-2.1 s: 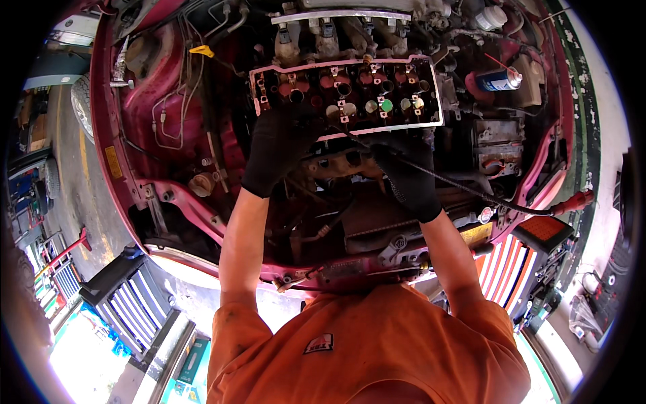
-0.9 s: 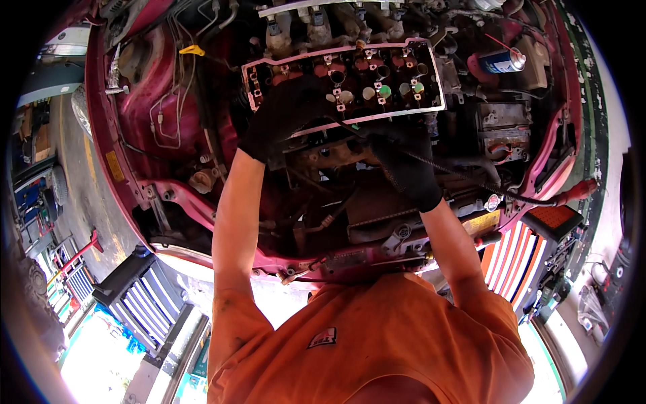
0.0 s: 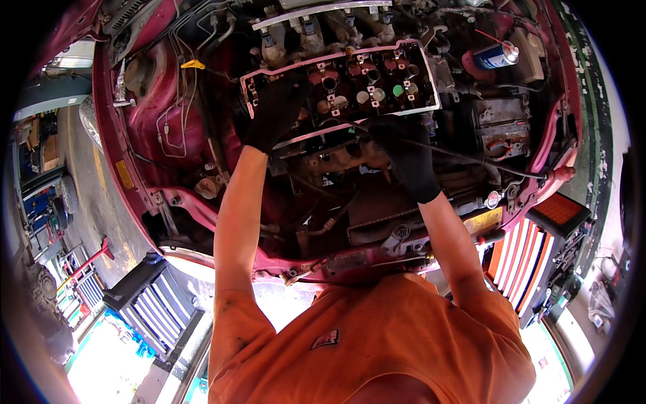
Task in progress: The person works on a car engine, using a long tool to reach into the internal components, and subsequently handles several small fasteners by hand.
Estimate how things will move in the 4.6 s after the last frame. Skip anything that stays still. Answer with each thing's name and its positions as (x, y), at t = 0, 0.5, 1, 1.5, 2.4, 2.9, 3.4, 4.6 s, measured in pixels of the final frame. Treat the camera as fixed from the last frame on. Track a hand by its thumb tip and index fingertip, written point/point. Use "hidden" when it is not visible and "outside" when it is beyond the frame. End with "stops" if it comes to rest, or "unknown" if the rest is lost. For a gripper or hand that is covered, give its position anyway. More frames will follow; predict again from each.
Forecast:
flexible magnetic pickup tool with red handle: (452, 154) (457, 135) (296, 68) (280, 56) (311, 244) (493, 273) (483, 108) (420, 70)
left hand: (309, 85)/(308, 84) (304, 95)/(305, 94) (303, 95)/(305, 88) (270, 90)/(270, 84) (346, 195)/(369, 181) (321, 175)/(333, 183) (284, 79)/(283, 76) (307, 78)/(305, 67)
right hand: (375, 134)/(368, 124) (423, 127)/(420, 105) (319, 126)/(326, 123) (312, 116)/(318, 107) (391, 249)/(390, 237) (437, 288)/(435, 280) (373, 75)/(374, 50) (336, 63)/(330, 43)

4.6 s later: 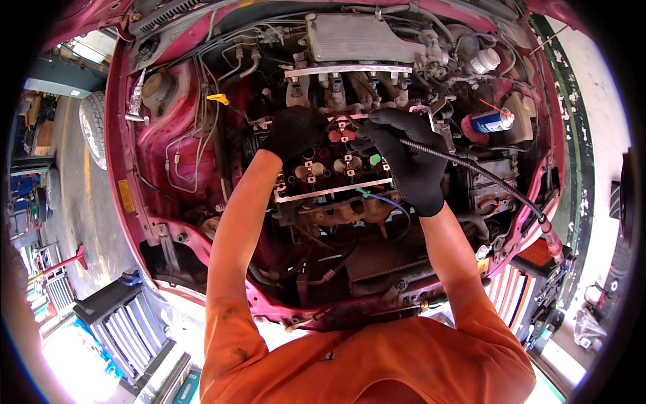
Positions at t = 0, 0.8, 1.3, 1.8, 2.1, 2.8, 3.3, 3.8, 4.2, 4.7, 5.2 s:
flexible magnetic pickup tool with red handle: (454, 160) (429, 165) (472, 167) (543, 290) (533, 319) (510, 262) (491, 247) stops
bunch of long dark bolts: hidden hidden hidden (314, 214) (349, 296) (367, 330) (389, 330) (385, 326) (385, 332) (393, 329) (397, 304)
left hand: (324, 134)/(323, 122) (294, 115)/(291, 105) (310, 136)/(314, 115) (323, 186)/(332, 175) (368, 276)/(375, 259) (378, 318)/(377, 312) (404, 312)/(404, 311) (393, 292)/(399, 292) (387, 296)/(388, 299) (392, 296)/(397, 297) (385, 264)/(395, 258)
right hand: (376, 136)/(374, 116) (352, 140)/(348, 128) (419, 143)/(419, 127) (533, 281)/(540, 270) (535, 319)/(538, 306) (510, 259)/(506, 258) (458, 296)/(459, 282) (416, 334)/(417, 329) (403, 335)/(407, 329) (405, 325)/(410, 319) (399, 311)/(406, 309)

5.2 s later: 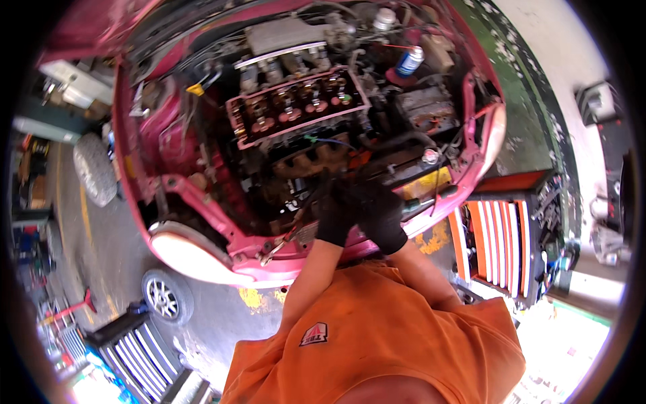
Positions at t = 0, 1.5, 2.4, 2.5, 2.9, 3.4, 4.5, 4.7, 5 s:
flexible magnetic pickup tool with red handle: (441, 157) (343, 47) (386, 42) (392, 41) (375, 42) (353, 47) (318, 44) (320, 42) (319, 48)
bunch of long dark bolts: (350, 202) (300, 166) (279, 135) (276, 131) (267, 117) (282, 133) (305, 157) stops
left hand: (330, 173)/(338, 168) (304, 148)/(308, 147) (302, 114)/(298, 110) (295, 105)/(293, 101) (252, 98)/(259, 98) (261, 119)/(277, 110) (309, 141)/(305, 136) stops
right hand: (347, 198)/(351, 191) (379, 61)/(377, 57) (449, 50)/(445, 50) (466, 46)/(458, 48) (422, 61)/(423, 57) (395, 62)/(394, 60) (338, 62)/(331, 59) (326, 62)/(320, 58) (312, 69)/(310, 57)

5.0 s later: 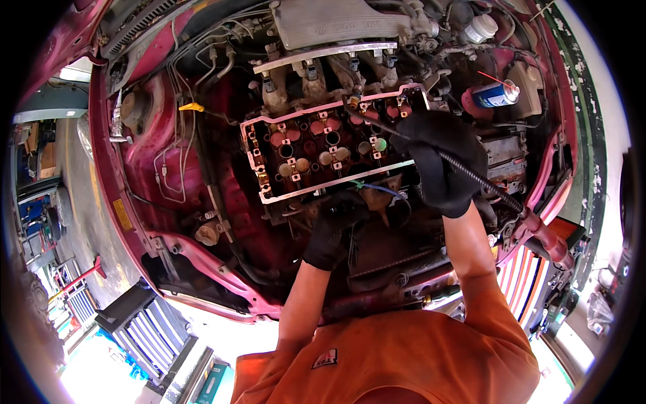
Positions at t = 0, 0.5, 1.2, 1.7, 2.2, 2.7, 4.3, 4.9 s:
flexible magnetic pickup tool with red handle: (449, 160) (480, 152) (495, 185) (455, 180) (480, 177) (476, 200) (499, 272) (539, 300)
bunch of long dark bolts: (351, 234) hidden hidden hidden hidden hidden (290, 218) (364, 323)
left hand: (361, 212)/(360, 204) (350, 206)/(347, 192) (334, 119)/(331, 102) (338, 119)/(334, 104) (346, 112)/(339, 103) (337, 115)/(337, 101) (301, 200)/(304, 187) (371, 333)/(378, 318)
right hand: (402, 143)/(406, 125) (403, 125)/(406, 111) (423, 147)/(424, 136) (382, 147)/(382, 136) (406, 137)/(403, 127) (408, 161)/(413, 152) (521, 293)/(510, 270) (569, 309)/(563, 293)

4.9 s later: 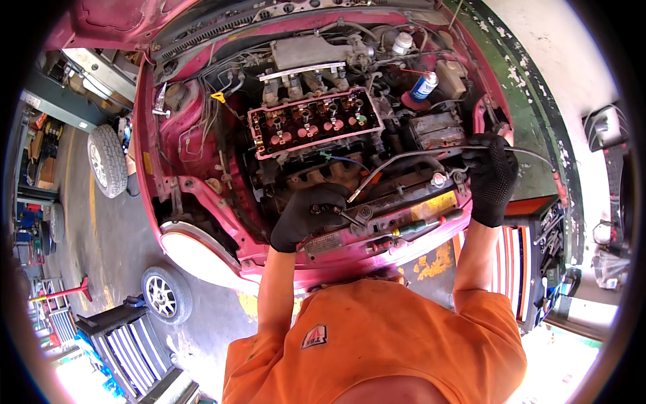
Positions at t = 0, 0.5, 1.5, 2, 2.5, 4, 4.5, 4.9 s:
flexible magnetic pickup tool with red handle: (464, 147) (453, 168) (449, 187) stops
bunch of long dark bolts: (331, 211) (346, 223) (368, 255) (360, 259) (374, 256) (375, 221) (375, 227) (358, 209)
left hand: (340, 223)/(342, 205) (351, 232)/(352, 219) (377, 242)/(379, 233) (356, 226)/(360, 223) (372, 223)/(376, 222) (359, 188)/(367, 189) (362, 195)/(360, 191) (355, 181)/(353, 177)
right hand: (498, 140)/(483, 134) (446, 164)/(447, 171) (395, 237)/(394, 230) (410, 244)/(405, 238) (411, 237)/(412, 224) (382, 200)/(382, 189) (400, 217)/(403, 207) (444, 204)/(449, 201)

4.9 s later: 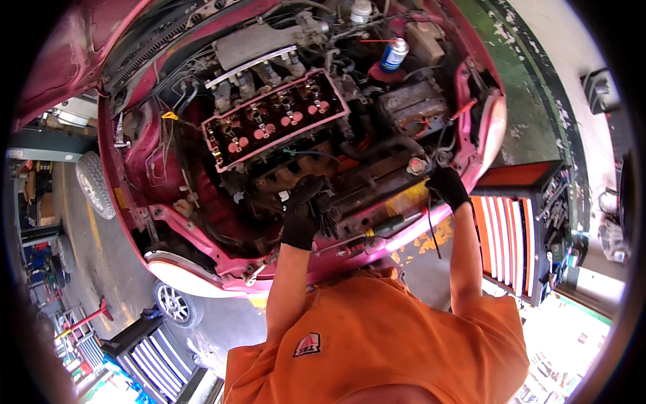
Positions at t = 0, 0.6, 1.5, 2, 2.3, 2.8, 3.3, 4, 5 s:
flexible magnetic pickup tool with red handle: (433, 170) (399, 83) (385, 88) (396, 97) (388, 97) (383, 98) (382, 100) (386, 102) (397, 92)
bunch of long dark bolts: (323, 214) (291, 164) hidden hidden (271, 118) (270, 122) (273, 122) (268, 120) (271, 189)
left hand: (315, 184)/(313, 179) (297, 142)/(296, 135) (310, 123)/(306, 116) (304, 117)/(303, 111) (287, 115)/(279, 111) (287, 118)/(279, 116) (290, 118)/(281, 117) (285, 115)/(278, 114) (234, 162)/(245, 149)
right hand: (429, 186)/(436, 182) (369, 93)/(367, 85) (349, 99)/(347, 96) (355, 102)/(354, 98) (336, 108)/(336, 104) (337, 108)/(337, 104) (335, 112)/(336, 107) (348, 111)/(345, 106) (471, 95)/(464, 88)

